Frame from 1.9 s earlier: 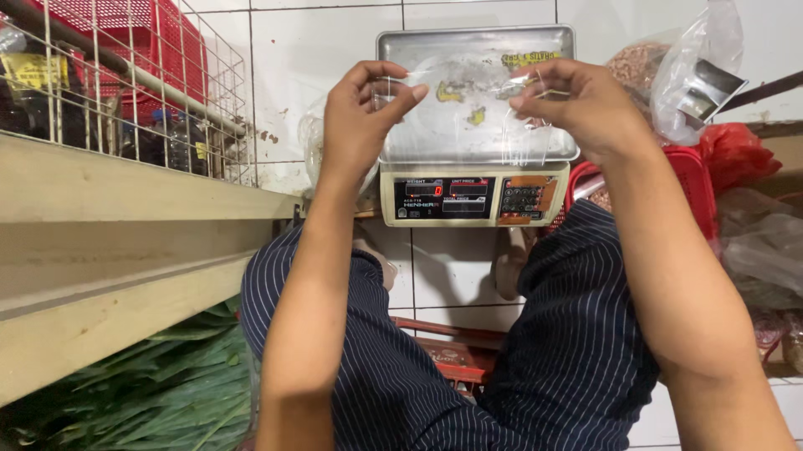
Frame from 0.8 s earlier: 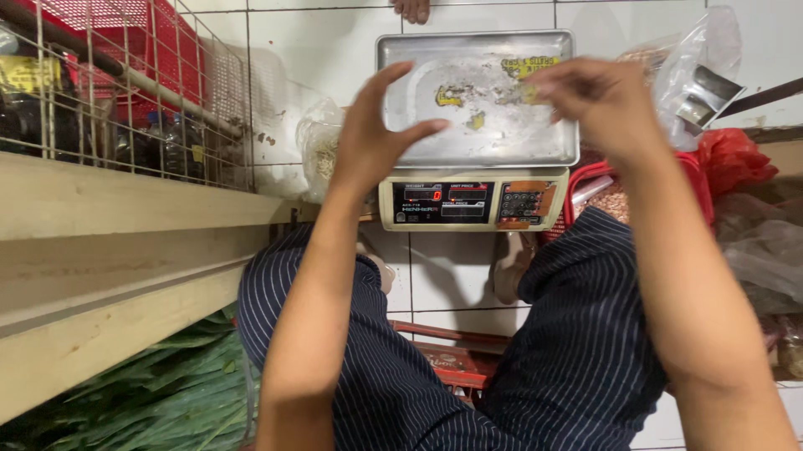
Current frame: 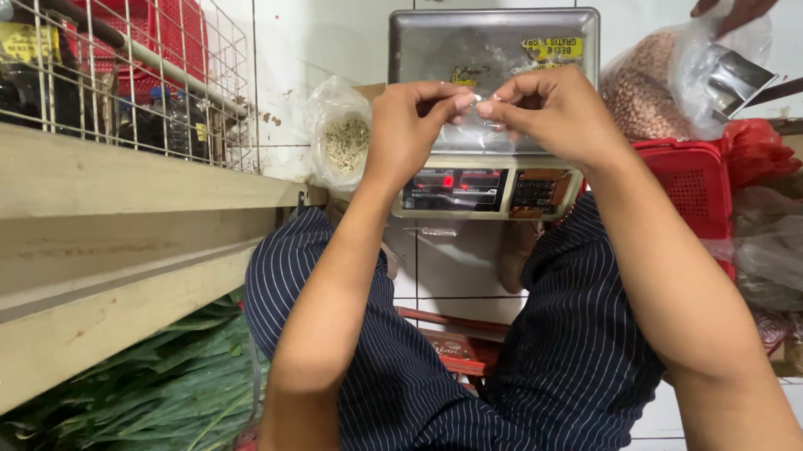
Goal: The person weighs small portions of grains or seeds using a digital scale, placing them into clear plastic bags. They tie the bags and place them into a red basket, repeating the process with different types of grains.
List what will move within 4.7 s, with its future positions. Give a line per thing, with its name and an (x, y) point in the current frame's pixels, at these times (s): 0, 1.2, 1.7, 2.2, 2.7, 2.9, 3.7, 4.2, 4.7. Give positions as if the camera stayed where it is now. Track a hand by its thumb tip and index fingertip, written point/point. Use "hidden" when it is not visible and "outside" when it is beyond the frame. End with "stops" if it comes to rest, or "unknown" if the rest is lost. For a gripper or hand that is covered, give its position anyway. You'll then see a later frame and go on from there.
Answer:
small clear plastic bag: (467, 157) (468, 139) (437, 121) (385, 133) (335, 101) (307, 97) (279, 72) (285, 65) (291, 66)
left hand: (467, 97)/(467, 89) (457, 96)/(462, 88) (435, 86)/(430, 72) (381, 108)/(352, 100) (298, 107)/(312, 97) (262, 93)/(266, 73) (257, 75)/(228, 43) (264, 76)/(237, 44) (269, 81)/(246, 54)
right hand: (483, 112)/(490, 114) (472, 114)/(473, 114) (447, 108)/(437, 97) (392, 110)/(390, 104) (354, 73)/(355, 66) (361, 74)/(352, 86) (358, 171)/(337, 148) (355, 181)/(338, 147) (348, 174)/(338, 152)

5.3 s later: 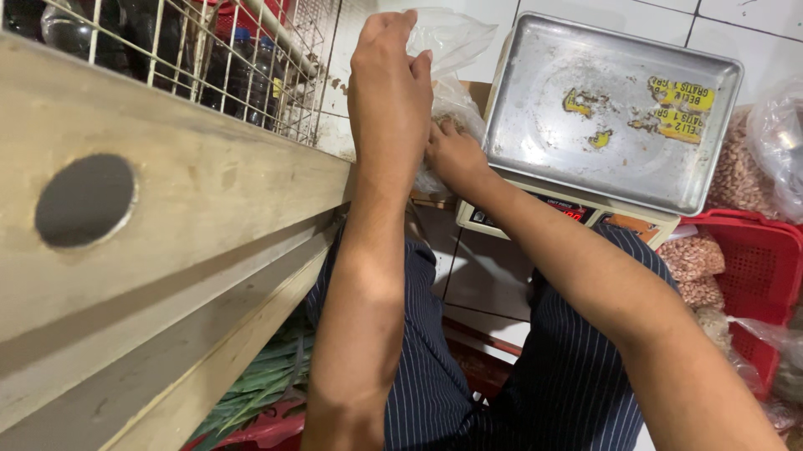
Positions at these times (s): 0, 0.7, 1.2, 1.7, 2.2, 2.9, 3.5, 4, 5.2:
small clear plastic bag: (452, 40) (453, 39) (456, 39) (456, 41) (453, 46) (491, 36) (623, 151) (663, 169) (658, 155)
pinch of pale dried anchovies: hidden hidden hidden hidden (443, 134) (504, 132) (697, 148) (698, 150) (665, 136)
left hand: (424, 52)/(409, 12) (425, 49)/(414, 8) (427, 47)/(417, 6) (427, 51)/(417, 10) (426, 51)/outside (465, 40)/outside (598, 156)/(637, 125) (665, 177)/(687, 134) (668, 162)/(683, 111)
right hand: (431, 157)/(428, 143) (443, 157)/(435, 145) (434, 165)/(434, 146) (443, 156)/(430, 143) (445, 145)/(449, 131) (510, 128)/(500, 121) (733, 157)/(721, 138) (722, 155)/(715, 142) (685, 150)/(683, 132)

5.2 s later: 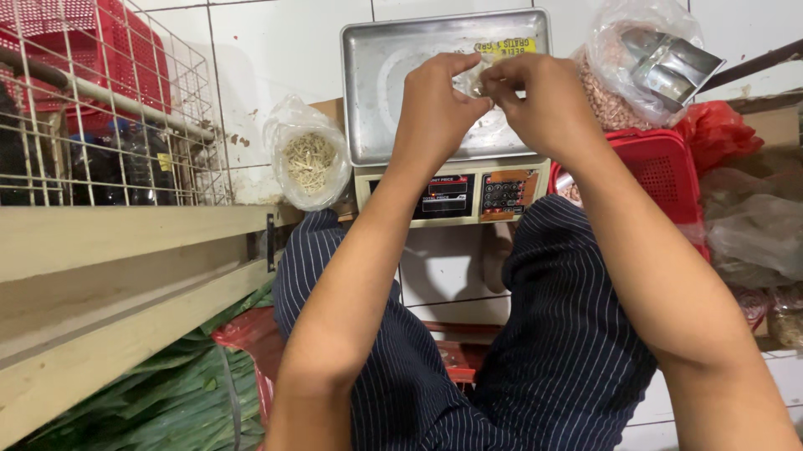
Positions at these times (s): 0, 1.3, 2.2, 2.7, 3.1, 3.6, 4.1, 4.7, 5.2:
small clear plastic bag: (477, 100) (449, 94) (258, 73) (267, 70) (272, 73) stops
pinch of pale dried anchovies: (474, 83) (456, 104) hidden hidden hidden hidden hidden hidden hidden
left hand: (487, 103)/(476, 57) (436, 108)/(440, 65) (255, 98)/(229, 63) (262, 91)/(238, 60) (267, 90)/(244, 60) (271, 91)/(247, 60) stops
right hand: (494, 88)/(487, 74) (473, 74)/(476, 71) (332, 179)/(326, 161) (339, 176)/(330, 156) (337, 181)/(330, 164) (333, 178)/(332, 168) (337, 178)/(335, 168) (334, 175)/(342, 167) (325, 169)/(317, 154)

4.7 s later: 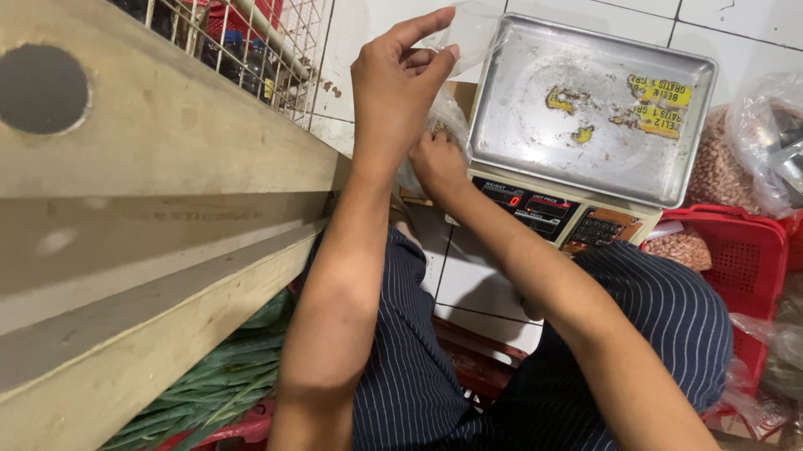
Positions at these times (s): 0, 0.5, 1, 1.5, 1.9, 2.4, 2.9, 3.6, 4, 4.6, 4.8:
small clear plastic bag: (467, 35) (465, 37) (455, 23) outside (573, 17) (627, 118) (635, 131) (639, 129) (641, 126) (654, 100) (621, 103)
pinch of pale dried anchovies: hidden (429, 140) (443, 131) (470, 121) (599, 114) (738, 131) (687, 126) (653, 123) hidden hidden hidden
left hand: (454, 51)/(445, 11) (456, 48)/(447, 8) (447, 31)/outside (435, 5)/outside (554, 43)/outside (624, 135)/(649, 81) (650, 151)/(665, 96) (654, 154)/(678, 99) (650, 146)/(668, 95) (679, 100)/(690, 47) (662, 78)/(667, 24)
right hand: (417, 150)/(428, 145) (433, 146)/(430, 127) (452, 136)/(448, 125) (473, 126)/(467, 115) (613, 111)/(606, 98) (759, 132)/(761, 117) (709, 128)/(708, 113) (658, 131)/(659, 121) (668, 120)/(670, 112) (620, 144)/(651, 110) (593, 137)/(595, 129)

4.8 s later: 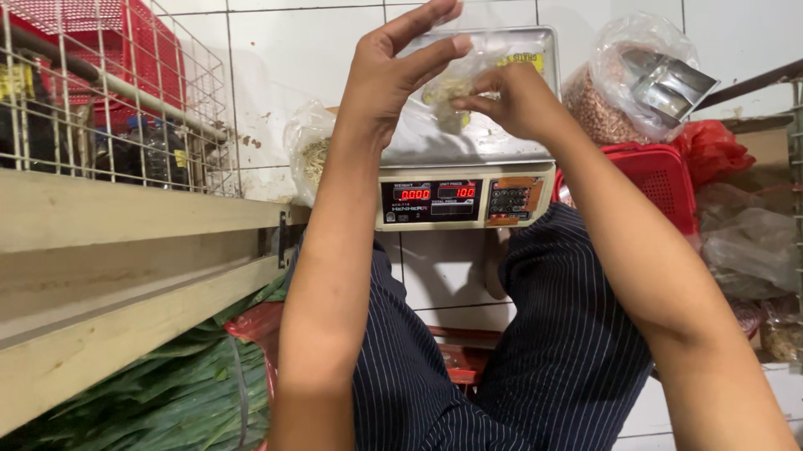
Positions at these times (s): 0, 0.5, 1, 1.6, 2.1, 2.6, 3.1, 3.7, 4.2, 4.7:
small clear plastic bag: (459, 78) (442, 83) (457, 67) (313, 68) (235, 70) (254, 75) (252, 70) (252, 74) (260, 70) (261, 76)
left hand: (459, 49)/(452, 2) (432, 43)/(423, 0) (470, 51)/(466, 0) (306, 60)/(284, 21) (228, 73)/(195, 49) (238, 72)/(207, 49) (237, 70)/(206, 45) (241, 70)/(211, 46) (244, 66)/(216, 42) (246, 65)/(221, 44)
right hand: (461, 112)/(463, 104) (460, 115)/(470, 108) (432, 128)/(438, 103) (367, 167)/(358, 160) (334, 177)/(324, 169) (337, 185)/(335, 177) (341, 185)/(341, 182) (343, 178)/(334, 171) (341, 179)/(333, 169) (341, 178)/(327, 169)

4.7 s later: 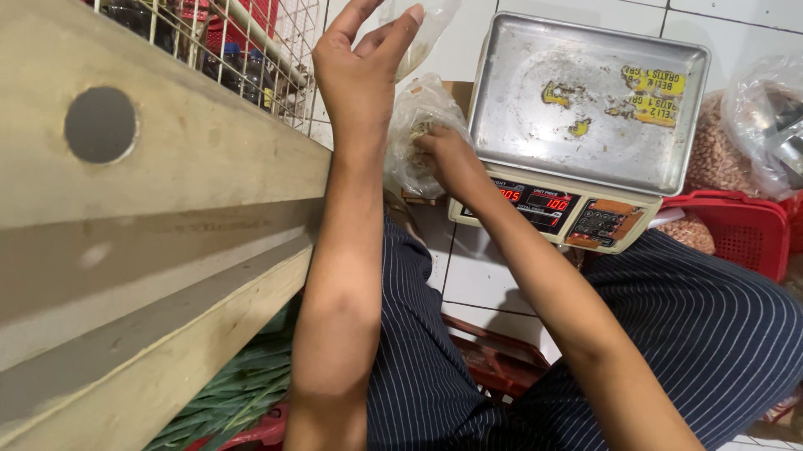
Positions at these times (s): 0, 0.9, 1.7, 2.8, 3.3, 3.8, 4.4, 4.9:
small clear plastic bag: (419, 33) (480, 14) (636, 126) (659, 133) (646, 138) (654, 122) (649, 127) (631, 136)
pinch of pale dried anchovies: (419, 140) (483, 126) (732, 141) (688, 126) hidden hidden hidden hidden
left hand: (413, 17)/outside (492, 6)/outside (632, 140)/(659, 86) (681, 160)/(703, 107) (669, 146)/(679, 93) (663, 122)/(681, 86) (679, 96)/(658, 30) (642, 145)/(617, 56)
right hand: (427, 158)/(416, 145) (480, 135)/(477, 122) (737, 143)/(733, 133) (689, 139)/(699, 120) (686, 121)/(686, 108) (702, 106)/(707, 93) (730, 91)/(707, 96) (744, 95)/(725, 91)

